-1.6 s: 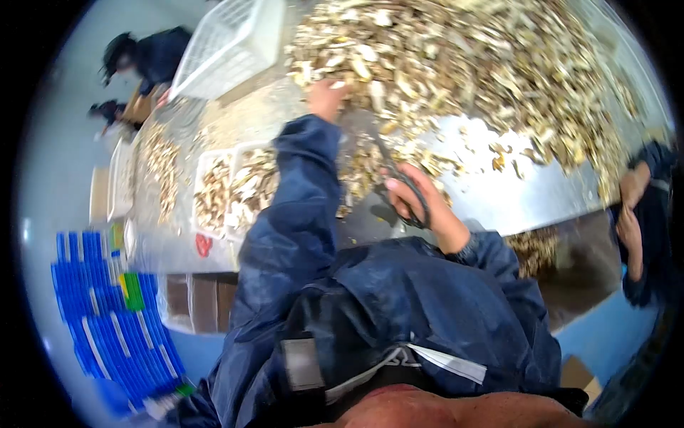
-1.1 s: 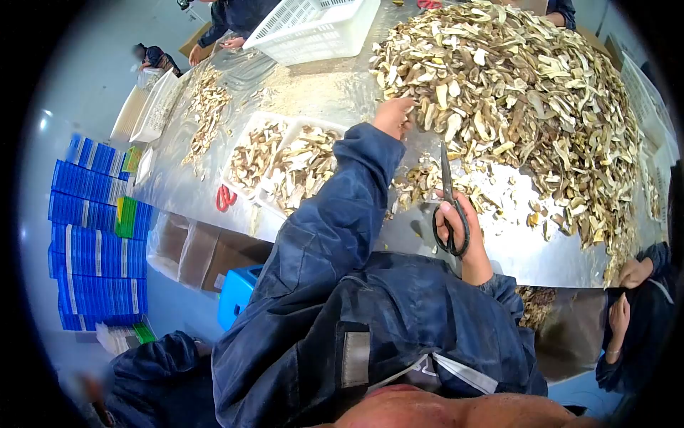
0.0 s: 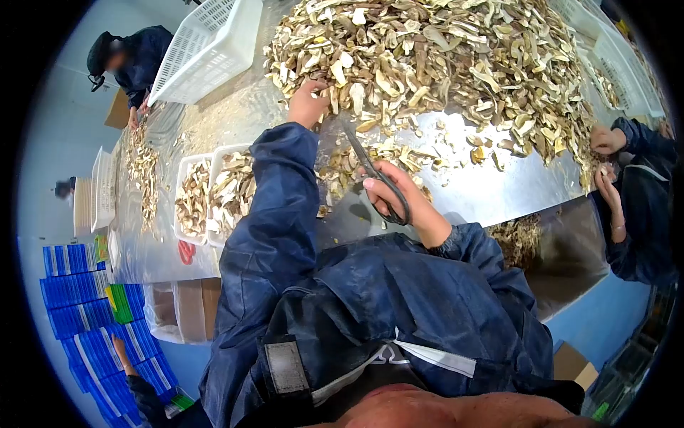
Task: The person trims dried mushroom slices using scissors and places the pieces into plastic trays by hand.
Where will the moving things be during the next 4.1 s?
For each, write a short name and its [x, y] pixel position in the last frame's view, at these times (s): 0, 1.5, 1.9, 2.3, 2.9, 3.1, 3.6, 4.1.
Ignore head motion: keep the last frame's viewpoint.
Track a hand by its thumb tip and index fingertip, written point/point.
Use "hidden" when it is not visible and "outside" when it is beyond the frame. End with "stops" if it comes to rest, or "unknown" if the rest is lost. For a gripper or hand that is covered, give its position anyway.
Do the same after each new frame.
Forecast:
black scissors: [375, 177] [343, 203] [336, 205] [352, 188] [376, 182] stops
white perforated basket: [208, 51] [208, 51] [208, 51] [208, 51] [208, 51] [208, 51] [202, 60] [192, 74]
thin brown mushroom slice: [318, 92] [299, 203] [288, 210] [215, 191] hidden hidden hidden hidden
left hand: [327, 100]/[323, 90] [292, 180]/[293, 187] [282, 189]/[286, 192] [217, 196]/[214, 198] [199, 142]/[183, 131] [200, 74]/[182, 59] [207, 80]/[193, 82] [196, 113]/[183, 110]
right hand: [366, 182]/[361, 176] [324, 208]/[340, 198] [321, 214]/[336, 203] [338, 196]/[346, 188] [368, 189]/[366, 179] stops

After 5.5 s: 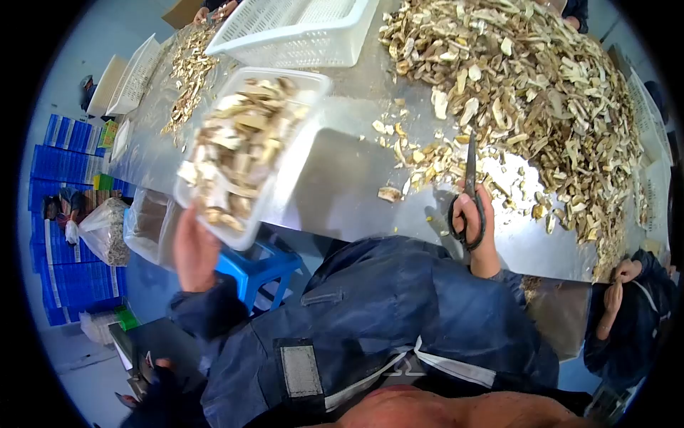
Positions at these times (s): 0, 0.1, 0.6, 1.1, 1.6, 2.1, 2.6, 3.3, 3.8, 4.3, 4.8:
large white plastic tray: [248, 150] [210, 125] outside outside [312, 158] [312, 146] stops
small white plastic tray: [248, 120] [248, 120] [248, 120] [248, 120] [248, 120] [241, 128] [238, 129] outside [182, 4] [241, 121] [241, 121]
left hand: [192, 205]/[206, 189] [157, 188]/[171, 172] outside/[205, 4] [194, 29]/[173, 21] [270, 200]/[279, 189] [225, 169]/[226, 167] [213, 183]/[213, 178] outside/[214, 7] [178, 64]/[177, 66] [225, 183]/[229, 178] [337, 191]/[337, 171]

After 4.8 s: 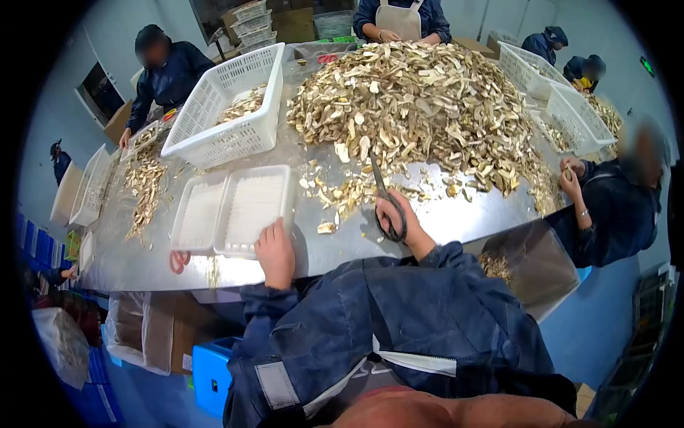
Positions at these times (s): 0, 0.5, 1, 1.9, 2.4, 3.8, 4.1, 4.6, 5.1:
white mushroom slices: hidden hidden hidden hidden hidden [339, 168] [336, 194] [348, 194] [327, 210]
left hand: [284, 235]/[280, 220] [325, 250]/[320, 236] [320, 254]/[315, 244] [343, 179]/[340, 166] [322, 171]/[319, 169] [346, 162]/[340, 163] [339, 183]/[333, 186] [344, 188]/[339, 186] [332, 195]/[328, 191]

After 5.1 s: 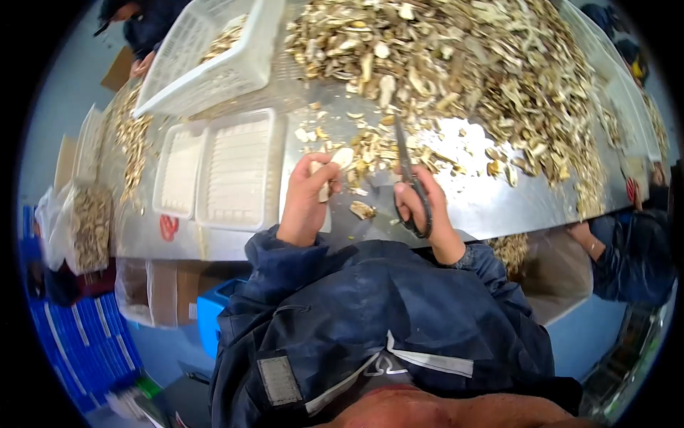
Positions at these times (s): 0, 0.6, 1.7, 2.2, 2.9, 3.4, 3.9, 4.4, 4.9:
black scissors: [407, 177] [386, 207] [368, 240] [354, 212] [288, 233] [294, 230] [304, 228] [317, 204] [325, 203]
white mushroom slices: [331, 168] [339, 178] [274, 202] [230, 167] stops
heap of mushroom trimmings: [376, 150] [376, 150] [376, 150] [376, 150] [379, 141] [397, 162] [471, 168] [470, 172] [520, 187]
left hand: [334, 167]/[329, 160] [352, 185]/[343, 165] [252, 187]/[265, 175] [307, 212]/[326, 188] [283, 217]/[305, 220] [286, 211]/[305, 209] [294, 206]/[310, 205] [303, 184]/[317, 181] [309, 183]/[321, 181]
right hand: [396, 186]/[395, 173] [374, 227]/[389, 202] [369, 257]/[378, 234] [353, 235]/[362, 203] [297, 148]/[302, 134] [325, 215]/[326, 194] [426, 171]/[425, 159] [382, 214]/[389, 187] [481, 179]/[488, 172]

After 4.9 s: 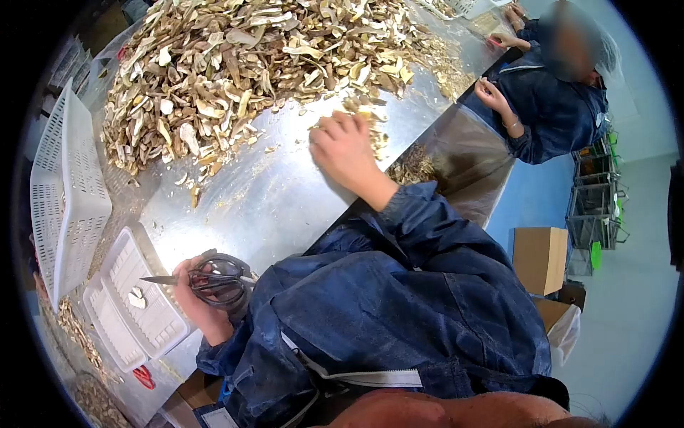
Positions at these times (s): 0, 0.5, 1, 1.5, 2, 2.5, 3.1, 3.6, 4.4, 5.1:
black scissors: [197, 280] [197, 277] [196, 274] [201, 272] [218, 266] [247, 205] stops
heap of mushroom trimmings: [358, 123] [415, 176] hidden hidden hidden hidden hidden hidden hidden hidden
yellowish mushroom piece: hidden hidden hidden hidden hidden hidden hidden [297, 119] [268, 195] [266, 201]
left hand: [181, 270]/[189, 261] [181, 265]/[188, 256] [182, 268]/[189, 256] [186, 267]/[193, 257] [197, 252]/[203, 246] [235, 226]/[214, 201] [293, 229]/[292, 207] [282, 220]/[285, 206] [261, 210]/[265, 205] [256, 209]/[268, 206]
right hand: [317, 146]/[317, 135] [415, 95]/[426, 82] [343, 50]/[362, 40] [252, 69]/[267, 34] [312, 138]/[329, 110] [296, 83]/[304, 71] [332, 96]/[335, 89] [306, 125]/[301, 116] [269, 204]/[268, 202] [291, 186]/[287, 178]

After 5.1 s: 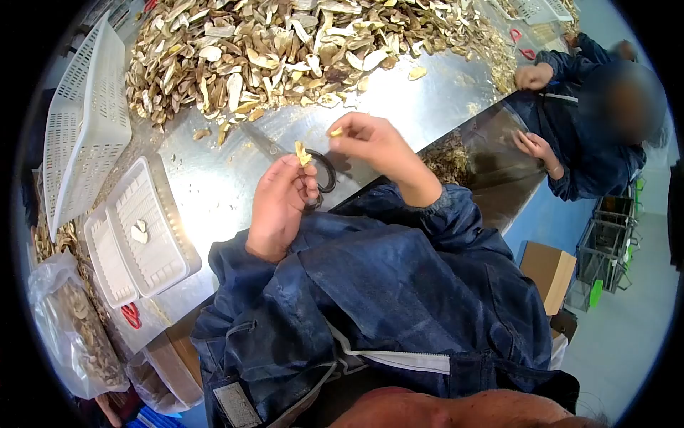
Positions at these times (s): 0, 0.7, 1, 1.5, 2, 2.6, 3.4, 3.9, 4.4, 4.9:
yellowish mushroom piece: [302, 154] [341, 165] [341, 165] [341, 165] [341, 165] hidden hidden hidden hidden hidden
small tan mushroom slices: hidden hidden [377, 81] [308, 163] [309, 183] [293, 175] [287, 182] [293, 180] stops
pale oval mushroom slice: hidden hidden hidden hidden [388, 57] [319, 104] hidden hidden hidden hidden
brown mushroom piece: hidden hidden hidden hidden hidden hidden [349, 66] [313, 104] [311, 116] [308, 117]
left hand: [293, 160]/[305, 159] [306, 163]/[322, 164] [307, 164]/[314, 170] [303, 144]/[321, 146] [311, 157]/[321, 155] [277, 149]/[298, 145] [274, 161]/[288, 160] [279, 159]/[295, 158] stops
right hand: [334, 143]/[330, 134] [370, 117]/[374, 111] [367, 83]/[379, 80] [326, 143]/[328, 130] [393, 67]/[388, 56] [323, 115]/[328, 111] [349, 71]/[355, 57] [316, 117]/[314, 104] [318, 119]/[314, 106] [313, 123]/[312, 107]

